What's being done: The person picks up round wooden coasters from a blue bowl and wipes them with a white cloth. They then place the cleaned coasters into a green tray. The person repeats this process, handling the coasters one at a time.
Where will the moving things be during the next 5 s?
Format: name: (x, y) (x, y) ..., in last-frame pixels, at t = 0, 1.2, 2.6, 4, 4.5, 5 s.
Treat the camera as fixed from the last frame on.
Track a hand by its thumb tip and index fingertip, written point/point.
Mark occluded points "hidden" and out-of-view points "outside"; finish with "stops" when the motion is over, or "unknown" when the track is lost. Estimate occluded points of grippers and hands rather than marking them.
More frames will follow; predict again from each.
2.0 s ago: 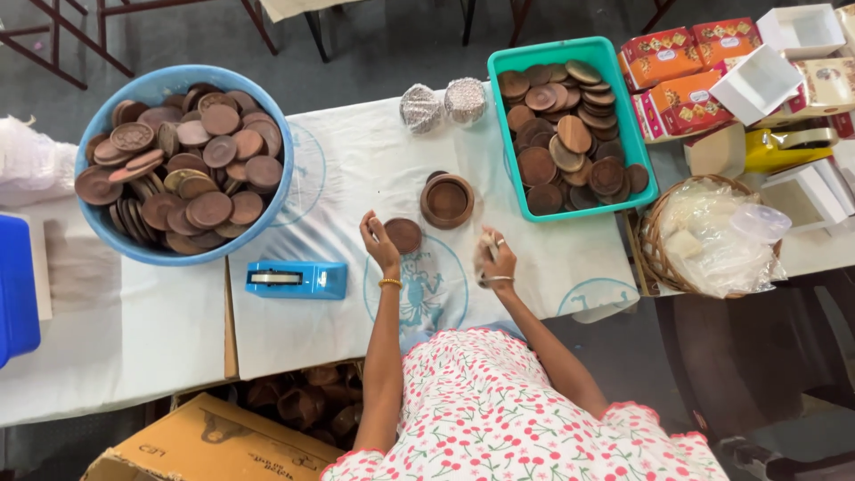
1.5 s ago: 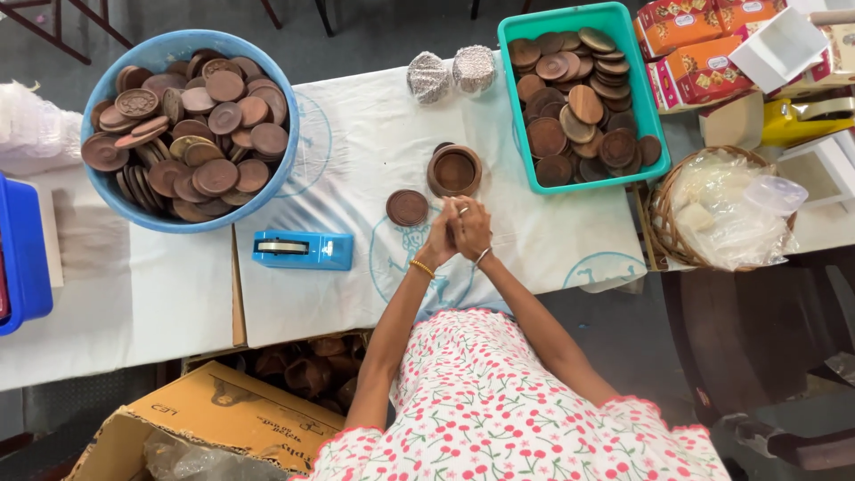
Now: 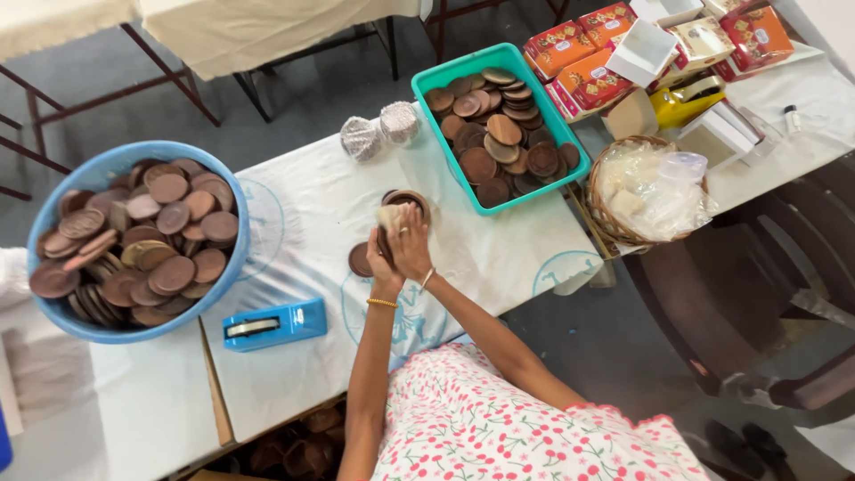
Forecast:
white wiping cloth: (390, 218) (470, 197) (474, 183) (432, 230) (415, 242) (412, 244)
dark brown round coaster: (385, 244) (409, 263) (415, 256) (408, 263) stops
reddish brown round coaster: (478, 164) (478, 164) (503, 156) (397, 205) stops
left hand: (373, 231)/(392, 215) (418, 276)/(392, 262) (417, 240)/(410, 231) (394, 222)/(371, 223) (397, 228)/(365, 205) (384, 218)/(364, 215)
right hand: (387, 235)/(399, 207) (466, 174)/(471, 162) (467, 164)/(491, 147) (418, 226)/(425, 201) (398, 232)/(397, 201) (392, 241)/(407, 190)

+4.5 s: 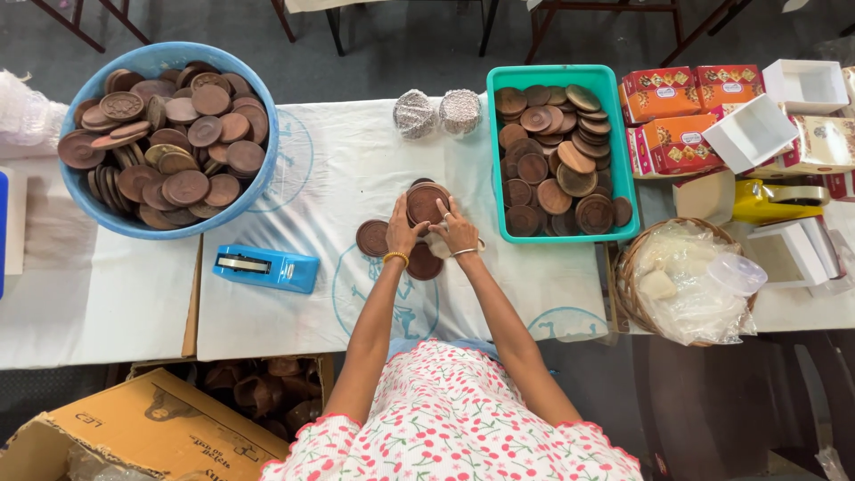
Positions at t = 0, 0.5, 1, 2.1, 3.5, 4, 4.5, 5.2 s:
white wiping cloth: (440, 244) (436, 246) (479, 222) (463, 229) (433, 210) (430, 226) (419, 207) (429, 183)
dark brown round coaster: (425, 262) (425, 262) (425, 262) (445, 242) (427, 232) (440, 240) (433, 232) (433, 213)
reddish brown round coaster: (427, 204) (426, 207) (502, 188) (581, 185) stops
left hand: (428, 224)/(405, 190) (419, 210)/(401, 198) (415, 217)/(405, 209) (430, 237)/(434, 235) (417, 227)/(421, 218) (433, 228)/(438, 233) (427, 216)/(430, 214) (435, 221)/(434, 223)
right hand: (427, 228)/(438, 198) (418, 234)/(452, 191) (475, 198)/(519, 195) (466, 248)/(473, 235) (439, 197)/(446, 200) (437, 211)/(437, 211) (432, 192)/(442, 204) (446, 175)/(447, 192)

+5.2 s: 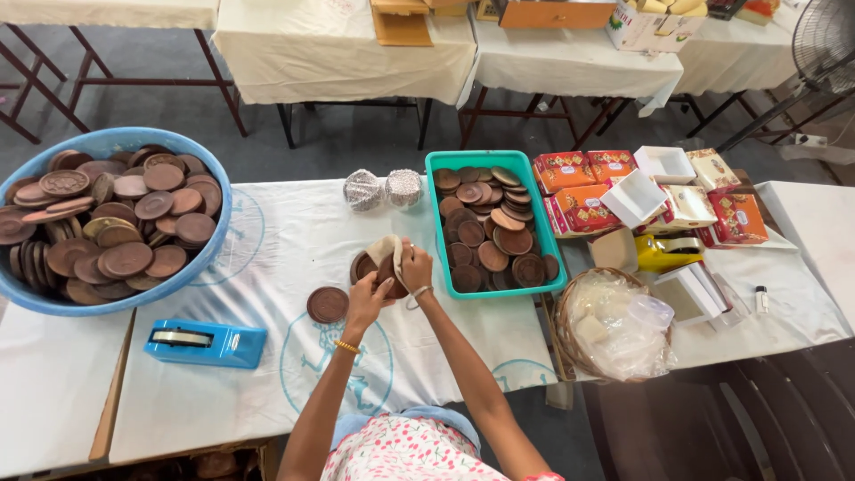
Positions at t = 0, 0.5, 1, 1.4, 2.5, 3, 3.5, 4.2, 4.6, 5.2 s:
white wiping cloth: (386, 250) (379, 236) (376, 242) (370, 258) (363, 276) (371, 272) (402, 237) (399, 272) (419, 274) (391, 278)
dark brown round coaster: (391, 275) (380, 266) (374, 276) (372, 283) (364, 299) (364, 289) (385, 279) (388, 285) (393, 284) (384, 292)
left hand: (394, 283)/(392, 286) (378, 253)/(384, 252) (369, 262)/(384, 263) (366, 267)/(371, 259) (349, 273)/(373, 265) (347, 272)/(378, 257) (357, 258)/(386, 247) (364, 262)/(393, 255) (361, 265)/(390, 252) (368, 273)/(392, 261)
right hand: (402, 241)/(403, 257) (387, 254)/(390, 229) (380, 253)/(382, 229) (374, 265)/(368, 241) (373, 273)/(368, 258) (374, 276)/(379, 255) (411, 239)/(408, 224) (407, 288)/(396, 259) (424, 284)/(426, 255) (399, 296)/(388, 275)

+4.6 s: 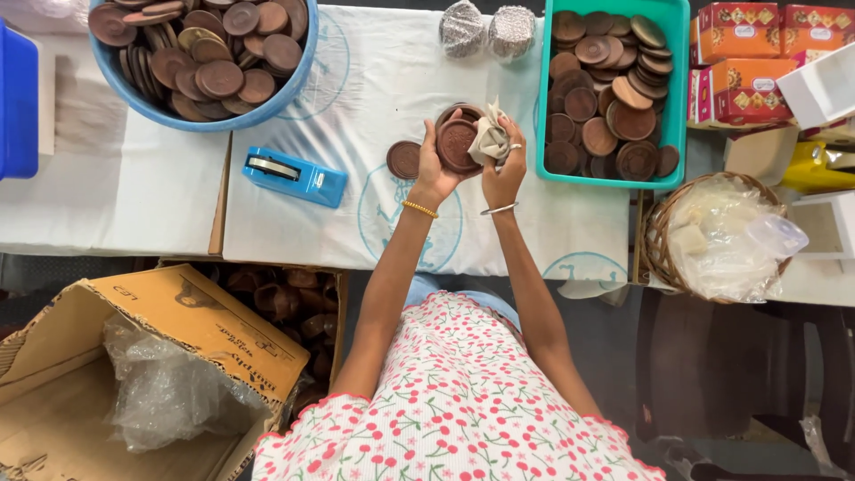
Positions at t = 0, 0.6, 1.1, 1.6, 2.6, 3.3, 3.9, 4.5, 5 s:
white wiping cloth: (489, 139) (457, 139) (461, 144) (466, 151) (452, 145) (456, 140) (440, 149) (468, 148) (472, 139)
dark brown round coaster: (458, 146) (447, 153) (452, 164) (452, 157) (448, 162) (452, 162) (462, 141) (449, 151) (454, 151)
left hand: (425, 118)/(460, 106) (432, 128)/(461, 118) (439, 135)/(465, 119) (437, 134)/(462, 122) (442, 134)/(466, 121) (439, 138)/(462, 130) (435, 125)/(463, 111) stops
right hand: (493, 151)/(502, 117) (463, 160)/(454, 134) (459, 179)/(452, 152) (469, 164)/(467, 135) (460, 167)/(450, 153) (448, 171)/(434, 152) (461, 173)/(446, 147) (468, 174)/(452, 155) (474, 166)/(459, 141)

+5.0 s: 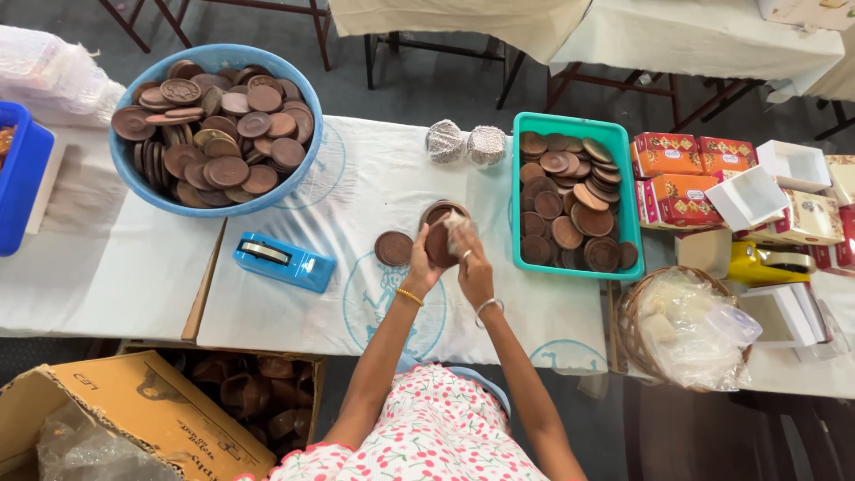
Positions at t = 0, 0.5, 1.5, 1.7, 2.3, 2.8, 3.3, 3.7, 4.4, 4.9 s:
white wiping cloth: (458, 232) (456, 220) (440, 233) (441, 239) (454, 226) (436, 236) (442, 232) (455, 235) (443, 231) (455, 229)
dark brown round coaster: (441, 243) (441, 244) (430, 255) (428, 248) (437, 257) (433, 259) (433, 255) (429, 249) (435, 256) (441, 245)
left hand: (426, 223)/(449, 215) (424, 224)/(446, 215) (421, 231)/(442, 223) (414, 228)/(435, 218) (425, 235)/(443, 230) (423, 235)/(444, 228) (424, 231)/(444, 225) (418, 233)/(429, 232) (432, 229)/(464, 228) (435, 225)/(461, 221)
right hand: (460, 255)/(447, 234) (458, 244)/(449, 220) (446, 255)/(439, 230) (442, 263)/(431, 241) (451, 250)/(447, 226) (444, 256)/(438, 231) (452, 254)/(446, 229) (459, 259)/(459, 236) (437, 256)/(442, 230) (452, 240)/(455, 218)

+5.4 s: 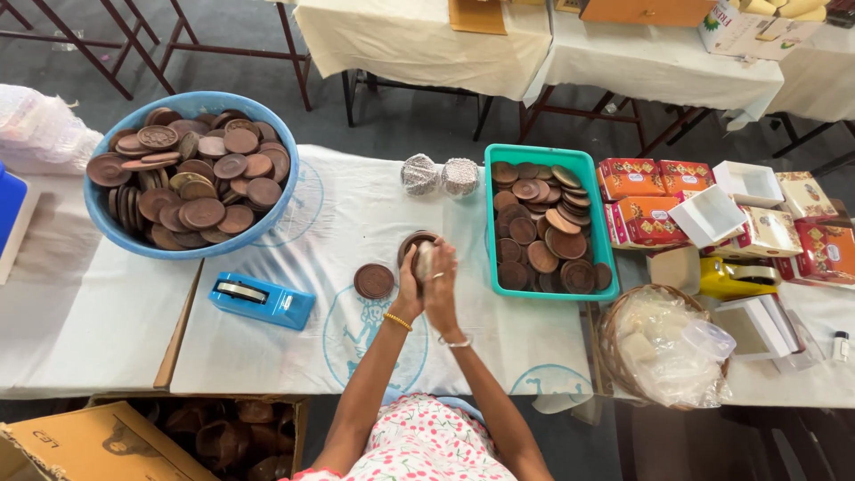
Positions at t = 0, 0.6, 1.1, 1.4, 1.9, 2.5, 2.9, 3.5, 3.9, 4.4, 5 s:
white wiping cloth: (426, 259) (412, 249) (409, 243) (437, 235) (436, 245) (432, 252) (436, 249) (413, 269) (415, 266) (409, 269) (427, 247)
left hand: (416, 246)/(444, 241) (408, 242)/(441, 235) (406, 244)/(441, 237) (408, 242)/(432, 237) (417, 250)/(434, 246) (404, 252)/(422, 248) (392, 249)/(425, 245) (401, 249)/(429, 247) (410, 251)/(433, 249) (401, 250)/(431, 250) (403, 251)/(424, 253)
right hand: (435, 266)/(442, 242) (414, 260)/(416, 233) (414, 254)/(414, 226) (437, 245)/(445, 223) (434, 260)/(438, 234) (430, 261)/(435, 241) (433, 261)/(440, 241) (416, 275)/(422, 251) (421, 272)/(428, 248) (411, 273)/(416, 249) (426, 251)/(426, 237)

